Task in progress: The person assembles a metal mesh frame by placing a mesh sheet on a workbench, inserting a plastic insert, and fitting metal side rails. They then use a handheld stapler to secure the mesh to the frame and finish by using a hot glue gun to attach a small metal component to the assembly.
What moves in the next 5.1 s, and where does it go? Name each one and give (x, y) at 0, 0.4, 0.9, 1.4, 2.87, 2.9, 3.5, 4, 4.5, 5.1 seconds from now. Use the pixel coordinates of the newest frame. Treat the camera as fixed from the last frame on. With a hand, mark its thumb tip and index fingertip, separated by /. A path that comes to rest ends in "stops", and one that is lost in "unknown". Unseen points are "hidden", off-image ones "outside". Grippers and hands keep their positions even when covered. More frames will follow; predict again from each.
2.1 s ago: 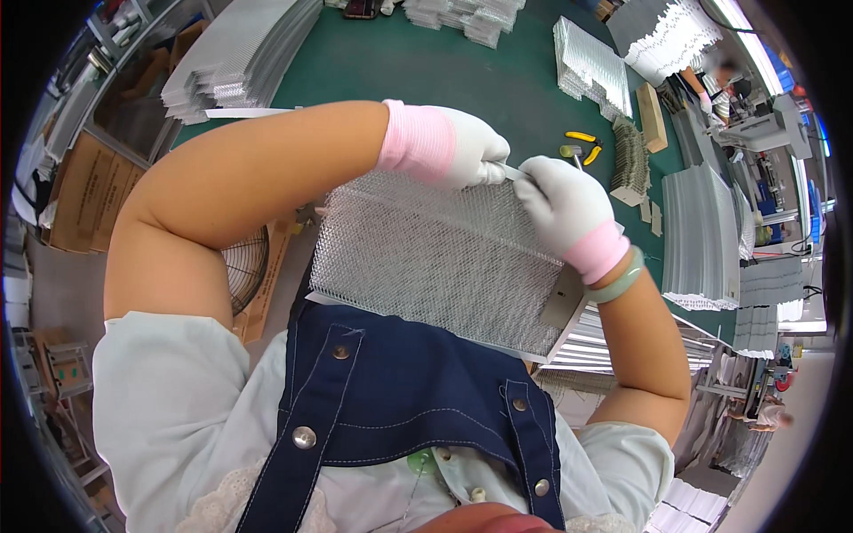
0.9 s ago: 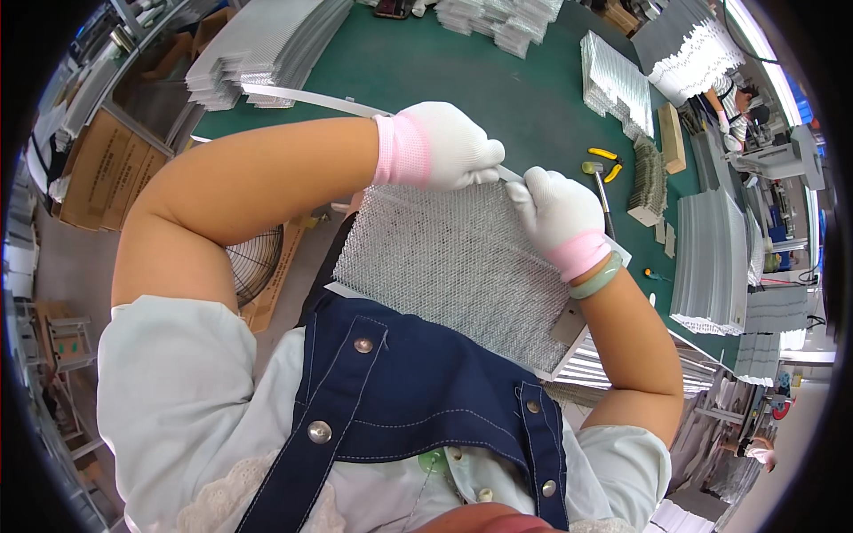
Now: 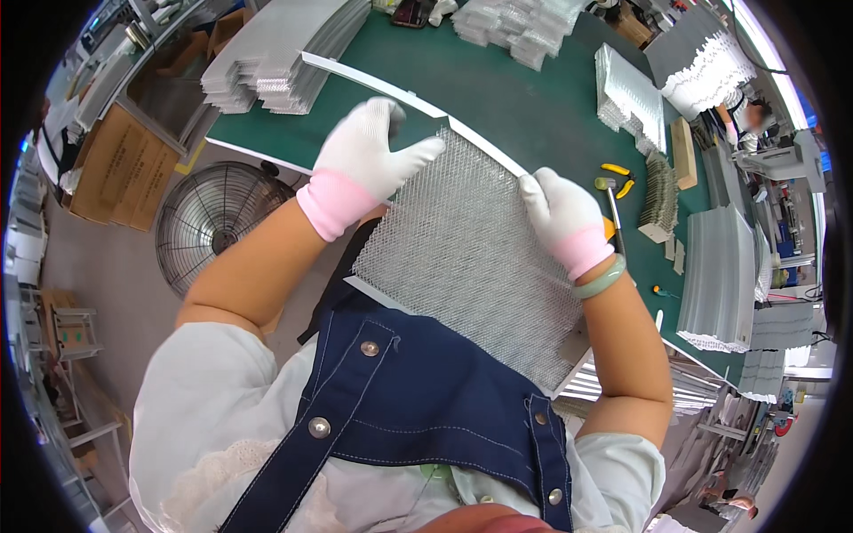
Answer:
metal mesh panel with aluminum frame: (469, 251) (463, 249) (458, 260) (454, 264) (491, 241) (498, 235) (444, 236) (446, 274) (443, 278) (450, 281)
left hand: (427, 138)/(396, 122) (447, 156)/(447, 159) (487, 161)/(483, 130) (457, 182)/(439, 172) (422, 304)/(413, 289) (439, 306)/(430, 291) (482, 180)/(457, 141) (509, 232)/(518, 177) (504, 196)/(495, 180) (520, 209)/(508, 195)
right hand: (522, 175)/(539, 194) (523, 174)/(535, 195) (506, 175)/(531, 191) (480, 181)/(493, 196) (562, 182)/(567, 201) (568, 177)/(573, 196) (502, 389)/(486, 362) (540, 195)/(569, 196) (558, 207)/(568, 201) (555, 220)/(562, 214)

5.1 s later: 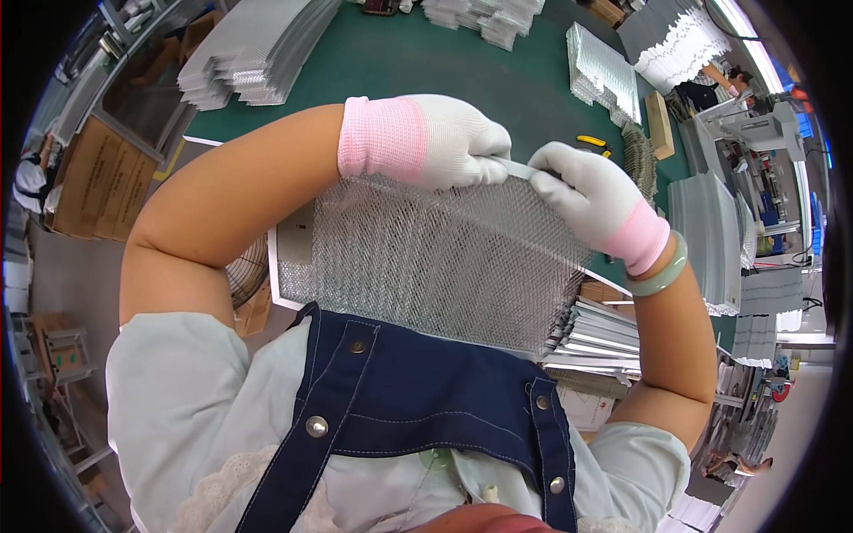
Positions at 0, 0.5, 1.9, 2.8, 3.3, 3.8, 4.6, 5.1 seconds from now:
metal mesh panel with aluminum frame: (433, 251) (429, 228) (501, 290) (551, 97) (565, 66) (560, 64) (562, 63) (557, 71)
left hand: (496, 173)/(484, 162) (458, 150)/(451, 141) (440, 189)/(451, 175) (528, 35)/(535, 31) (539, 4)/outside (533, 5)/outside (525, 7)/outside (525, 15)/(534, 4)
right hand: (532, 180)/(539, 176) (553, 232)/(574, 155) (523, 196)/(522, 198) (518, 197)/(526, 176) (651, 61)/(713, 52) (666, 79)/(663, 35) (685, 23)/(663, 27) (674, 89)/(669, 79)

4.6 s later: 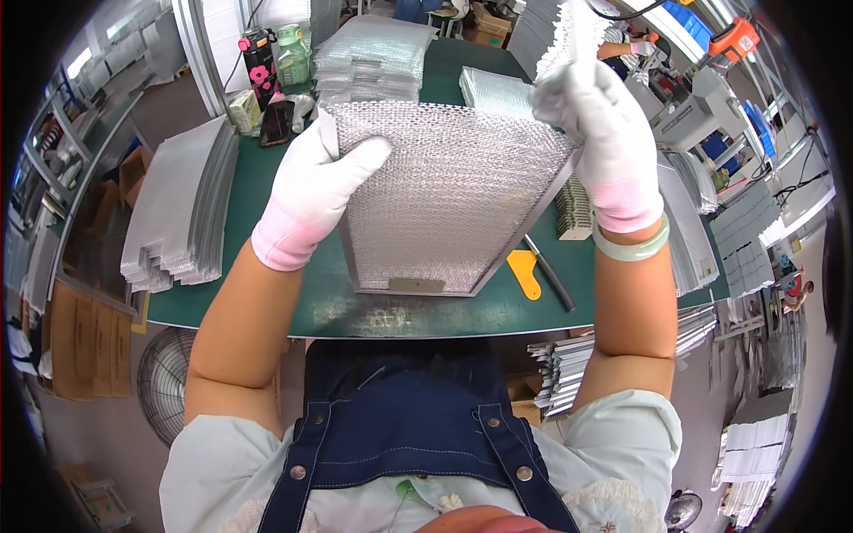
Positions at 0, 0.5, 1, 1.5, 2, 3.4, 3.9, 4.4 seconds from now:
metal mesh panel with aluminum frame: (440, 197) (440, 199) (442, 200) (441, 200) (440, 199) (457, 284) (458, 280) (460, 293)
left hand: (382, 145)/(390, 115) (386, 154)/(393, 127) (387, 157)/(394, 131) (386, 154)/(391, 127) (385, 154)/(391, 125) (434, 219)/(434, 209) (445, 184)/(400, 124) (482, 233)/(469, 215)
right hand: (563, 69)/(541, 80) (573, 146)/(565, 133) (570, 176)/(571, 149) (569, 173)/(583, 104) (577, 176)/(570, 118) (518, 234)/(505, 198) (522, 221)/(511, 195) (517, 234)/(503, 207)

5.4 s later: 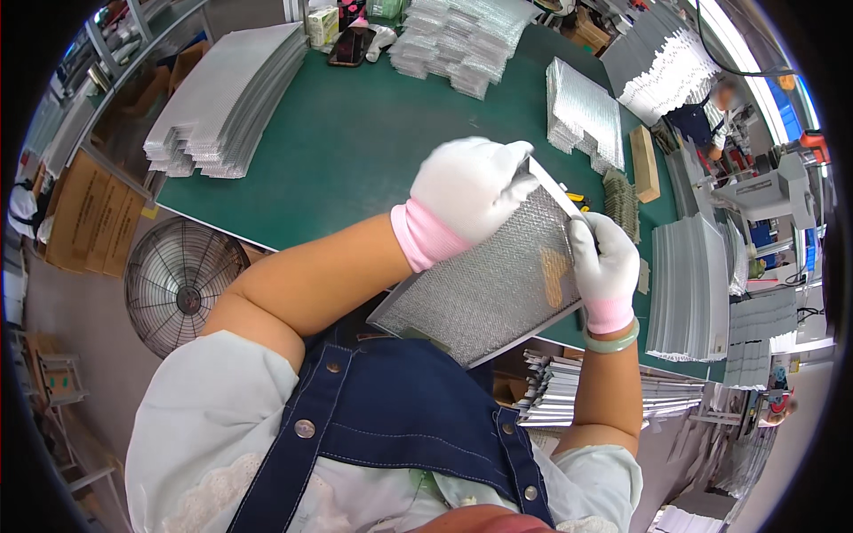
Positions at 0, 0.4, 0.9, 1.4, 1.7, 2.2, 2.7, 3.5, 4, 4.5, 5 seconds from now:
metal mesh panel with aluminum frame: (490, 277) (487, 270) (488, 273) (485, 281) (481, 279) (471, 286) (620, 289) (507, 166) (504, 161) (515, 145) (529, 161)
small hammer with black grip: (585, 307) (585, 307) hidden hidden hidden hidden hidden (628, 269) (633, 277) (631, 298) (631, 298)
orange power screwdriver with gray screw feeder: hidden hidden hidden hidden hidden hidden hidden hidden hidden (768, 163) (731, 153)
left hand: (528, 188)/(526, 143) (517, 195)/(527, 148) (517, 199)/(531, 156) (510, 215)/(530, 169) (507, 207)/(517, 164) (500, 225)/(503, 155) (649, 252)/(690, 224) (560, 282)/(563, 246) (565, 279)/(556, 249) (559, 281)/(557, 252) (591, 281)/(572, 252)
right hand: (573, 224)/(574, 221) (573, 224)/(575, 218) (560, 219)/(559, 195) (543, 218)/(554, 192) (535, 207)/(551, 186) (511, 219)/(532, 184) (696, 293)/(687, 272) (621, 302)/(629, 272) (650, 309)/(649, 276) (765, 186)/(775, 172) unknown

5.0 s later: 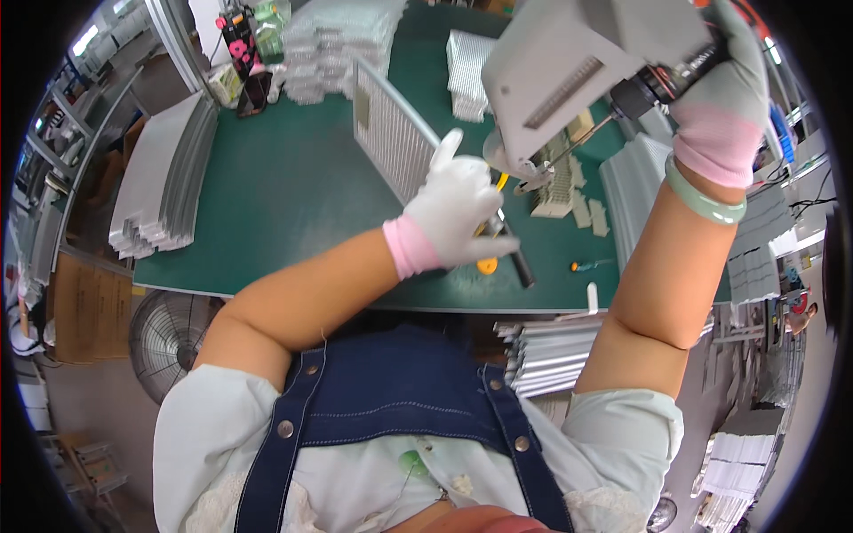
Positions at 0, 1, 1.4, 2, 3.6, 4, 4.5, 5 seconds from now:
metal mesh panel with aluminum frame: (403, 149) (412, 156) (409, 151) (421, 177) (410, 150) (409, 149) (416, 145) (315, 238)
orange power screwdriver with gray screw feeder: (613, 53) (564, 103) (554, 113) (547, 115) (574, 101) (564, 105) (551, 99) (596, 107)
left hand: (505, 245)/(475, 221) (523, 230)/(523, 197) (521, 239)/(524, 195) (533, 296)/(530, 286) (513, 228)/(518, 198) (519, 223)/(509, 202) (516, 237)/(519, 201) (410, 324)/(407, 304)

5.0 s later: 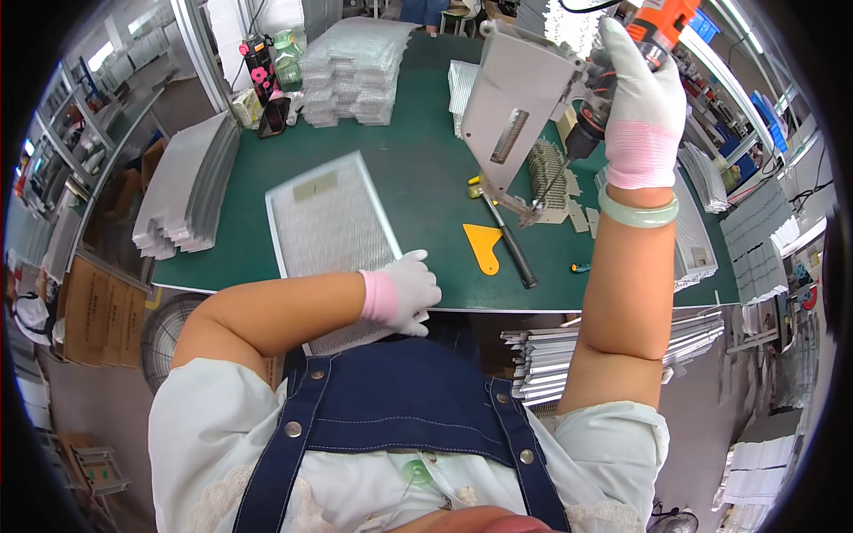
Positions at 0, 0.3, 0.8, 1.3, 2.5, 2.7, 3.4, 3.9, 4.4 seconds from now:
metal mesh panel with aluminum frame: (331, 240) (345, 264) (432, 299) (459, 320) (485, 299) (484, 298) (485, 301) (482, 300) (437, 246)
orange power screwdriver with gray screw feeder: (560, 100) (578, 121) (601, 144) (534, 175) (550, 164) (559, 155) (522, 157) (534, 154) (579, 98)
left hand: (418, 322)/(415, 304) (315, 203)/(300, 194) (368, 274)/(386, 260) (421, 332)/(413, 317) (447, 289)/(447, 277) (447, 288)/(443, 278) (466, 288)/(462, 273) (465, 288)/(461, 271) (336, 257)/(352, 224)
right hand: (611, 23)/(614, 35) (638, 45)/(641, 57) (655, 89)/(655, 94) (594, 119)/(596, 112) (692, 85)/(673, 74) (689, 77)/(667, 67) (577, 121)/(581, 100) (582, 120)/(592, 119) (646, 33)/(649, 28)

